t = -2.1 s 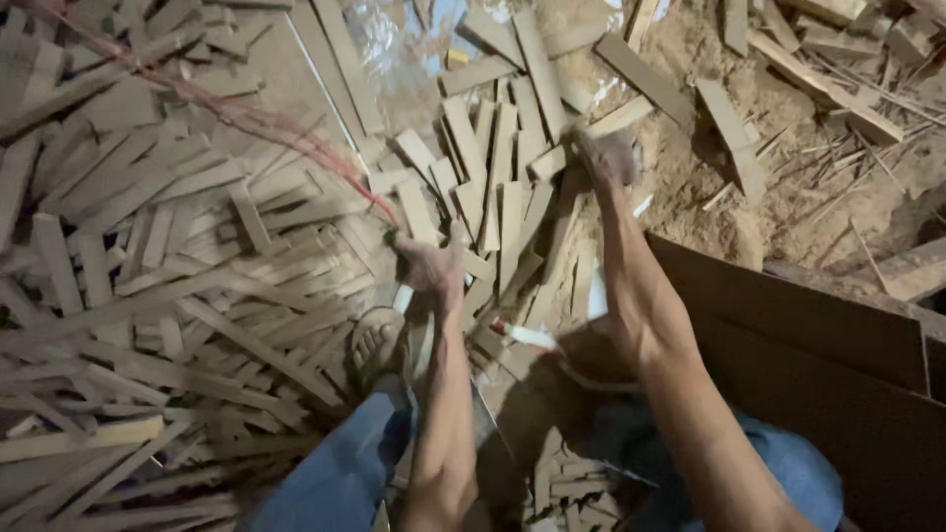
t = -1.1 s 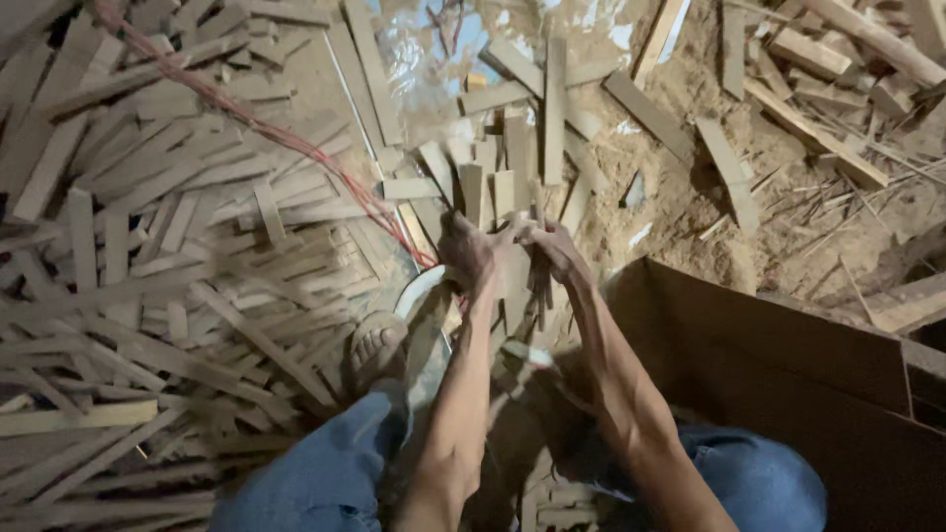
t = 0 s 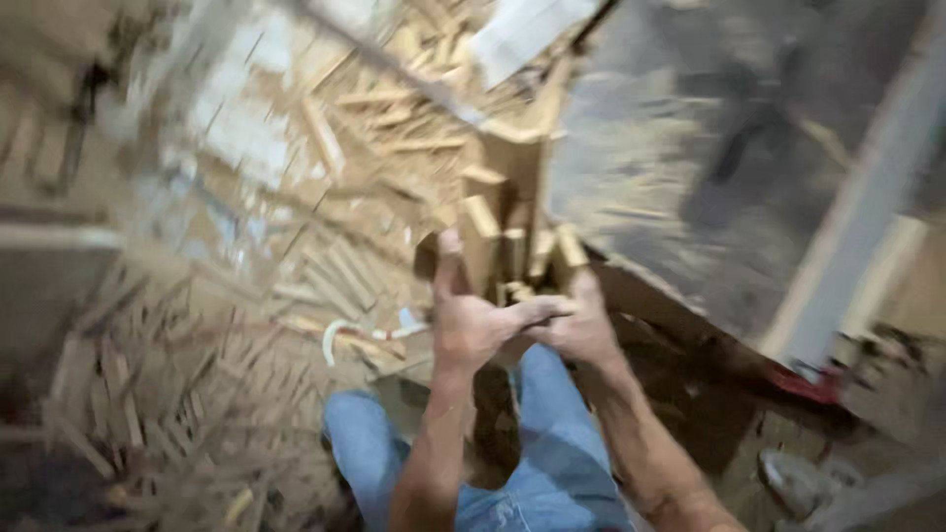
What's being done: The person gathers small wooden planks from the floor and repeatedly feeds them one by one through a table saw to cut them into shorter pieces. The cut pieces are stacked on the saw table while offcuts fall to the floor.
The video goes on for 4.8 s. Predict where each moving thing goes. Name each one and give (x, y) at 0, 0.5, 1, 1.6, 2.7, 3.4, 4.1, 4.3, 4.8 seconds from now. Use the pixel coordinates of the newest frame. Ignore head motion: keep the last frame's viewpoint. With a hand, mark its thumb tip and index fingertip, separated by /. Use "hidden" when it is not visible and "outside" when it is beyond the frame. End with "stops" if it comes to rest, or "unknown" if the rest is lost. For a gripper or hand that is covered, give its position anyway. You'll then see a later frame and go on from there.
bundle of wooden planks: (517, 229) (723, 134) (726, 110) (639, 125) (619, 202) (609, 201) (667, 251) (667, 252) (651, 260)
left hand: (557, 300)/(497, 223) (699, 204)/(700, 71) (722, 179)/(668, 67) (601, 69)/(625, 68) (575, 207)/(595, 194) (609, 234)/(573, 233) (613, 273)/(624, 186) (600, 270)/(618, 202) (588, 244)/(577, 233)
right hand: (520, 306)/(540, 234) (688, 170)/(738, 117) (678, 169)/(691, 120) (643, 60)/(597, 68) (641, 191)/(634, 192) (628, 264)/(643, 189) (654, 317)/(682, 258) (661, 302)/(679, 272) (647, 298)/(653, 290)

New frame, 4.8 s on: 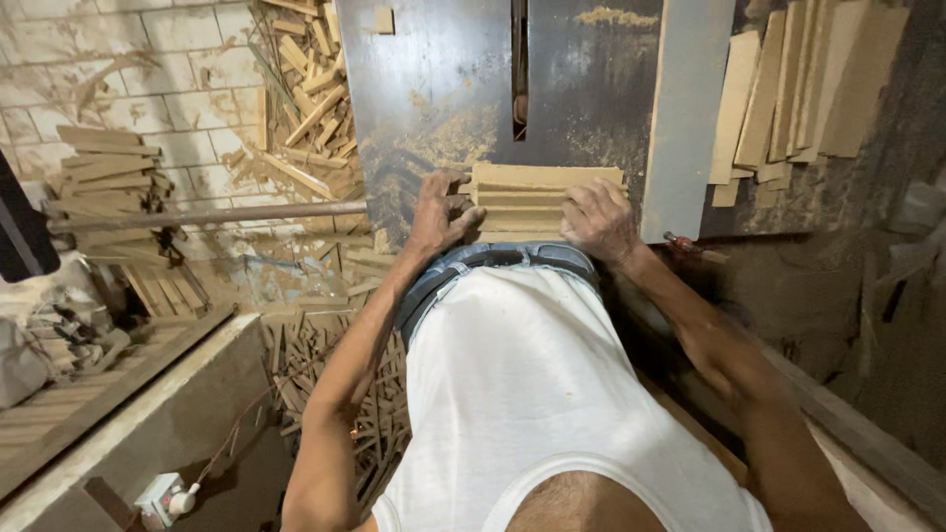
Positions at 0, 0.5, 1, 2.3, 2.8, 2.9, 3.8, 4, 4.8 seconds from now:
thin wooden plank: hidden (546, 172) (561, 128) (575, 90) (577, 78) (577, 76) (588, 88) (585, 77) (768, 91)
small square wood offcut: hidden hidden hidden hidden hidden hidden (481, 68) (455, 83) (455, 83)
left hand: (481, 211)/(472, 202) (490, 220)/(483, 208) (466, 133)/(466, 124) (508, 103)/(502, 73) (506, 91)/(501, 61) (507, 87)/(501, 58) (486, 56)/(479, 36) (447, 103)/(440, 75) (485, 194)/(488, 178)
right hand: (568, 212)/(567, 203) (567, 219)/(571, 211) (589, 116)/(577, 122) (541, 103)/(549, 66) (537, 89)/(547, 53) (538, 85)/(547, 49) (566, 59)/(547, 40) (594, 79)/(592, 57) (608, 206)/(613, 190)

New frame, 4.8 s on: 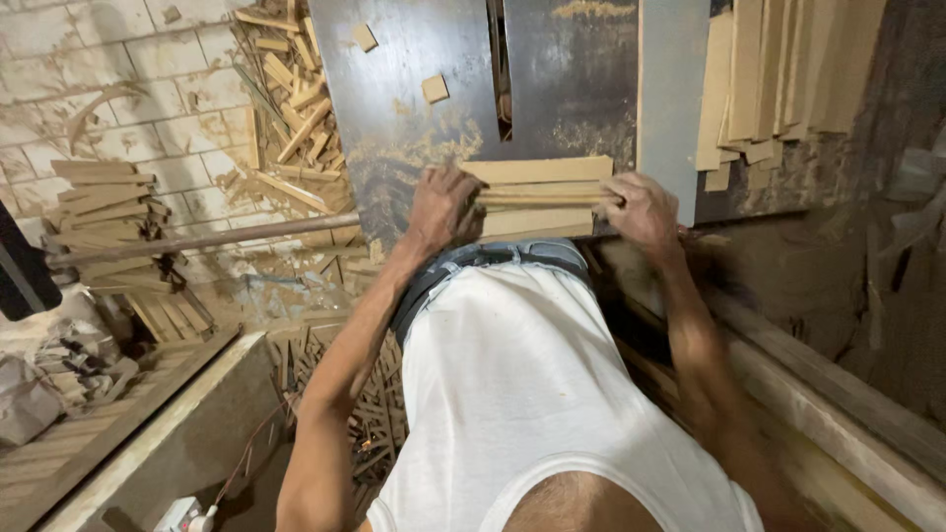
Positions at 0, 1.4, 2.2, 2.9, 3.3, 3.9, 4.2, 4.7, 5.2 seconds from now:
stacked thin wooden planks: (544, 194) (569, 107) (566, 102) (540, 134) (546, 128) (546, 128) (542, 89) (562, 118) (557, 122)
left hand: (476, 196)/(478, 180) (504, 124)/(501, 93) (503, 122)/(499, 91) (491, 137)/(488, 134) (484, 132)/(486, 134) (480, 133)/(484, 130) (508, 101)/(508, 61) (499, 140)/(501, 107) (498, 132)/(495, 97)
right hand: (600, 198)/(604, 182) (556, 101)/(542, 82) (564, 94)/(544, 73) (543, 139)/(546, 117) (604, 112)/(573, 95) (579, 144)/(578, 102) (529, 117)/(531, 80) (591, 80)/(576, 88) (558, 131)/(547, 96)

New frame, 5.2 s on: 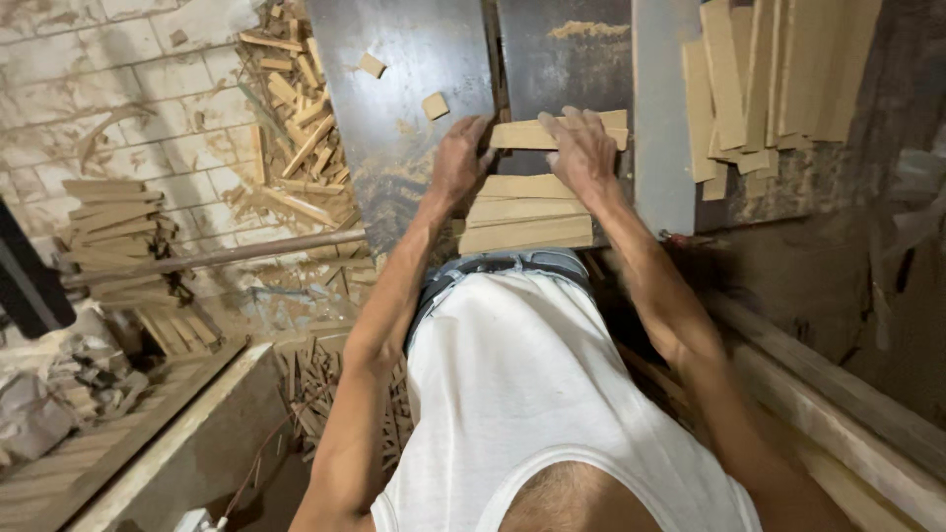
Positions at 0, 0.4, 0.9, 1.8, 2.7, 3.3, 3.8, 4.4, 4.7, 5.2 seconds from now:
stacked thin wooden planks: (554, 133) (564, 128) (560, 129) (563, 128) (559, 115) (557, 98) (556, 74) (609, 64) (801, 81) (778, 105)
left hand: (497, 144)/(494, 111) (508, 145)/(501, 115) (500, 141)/(496, 107) (497, 147)/(499, 116) (494, 137)/(491, 106) (493, 115)/(488, 84) (485, 83)/(486, 58) (413, 58)/(396, 37) (389, 126)/(344, 85) (453, 211)/(446, 179)
right hand: (555, 142)/(545, 109) (569, 124)/(538, 101) (554, 130)/(537, 102) (563, 128)/(539, 104) (544, 114)/(541, 87) (544, 104)/(539, 74) (556, 78)/(539, 44) (612, 83)/(626, 62) (792, 63)/(818, 37) (599, 205)/(599, 159)

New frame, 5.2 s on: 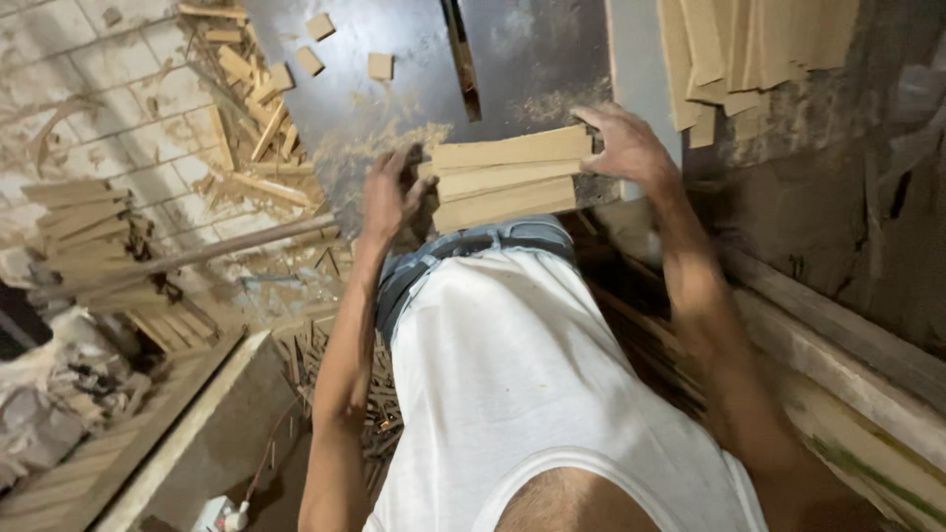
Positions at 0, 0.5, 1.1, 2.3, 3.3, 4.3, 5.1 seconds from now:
stacked thin wooden planks: (510, 148) (505, 127) (533, 85) (525, 60) outside (746, 18) (746, 18)
left hand: (426, 183)/(414, 148) (426, 155)/(424, 130) (458, 106)/(456, 94) (459, 87)/(448, 48) (448, 18)/outside (450, 202)/(434, 156) (439, 210)/(415, 160)
right hand: (582, 160)/(578, 110) (567, 121)/(558, 93) (531, 88)/(511, 60) (506, 69)/(499, 33) outside (616, 158)/(617, 100) (599, 186)/(596, 157)

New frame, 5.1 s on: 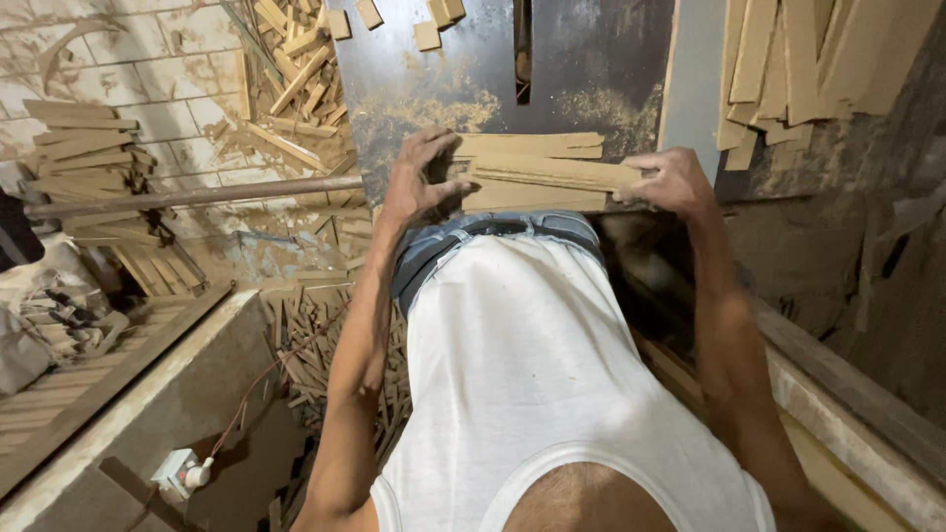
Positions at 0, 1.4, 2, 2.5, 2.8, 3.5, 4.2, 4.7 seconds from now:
stacked thin wooden planks: (554, 174) (588, 71) (587, 69) (587, 63) (588, 40) outside (784, 40) hidden
left hand: (466, 188)/(453, 134) (513, 80)/(516, 35) (519, 82)/(522, 47) (515, 68)/(514, 39) (524, 53)/(512, 22) (526, 10)/outside (464, 135)/(463, 106) (460, 165)/(455, 126)
right hand: (624, 191)/(625, 162) (568, 83)/(564, 49) (561, 84)/(567, 44) (551, 72)/(558, 32) (551, 50)/(559, 8) outside (767, 38)/(776, 22) (602, 163)/(602, 122)

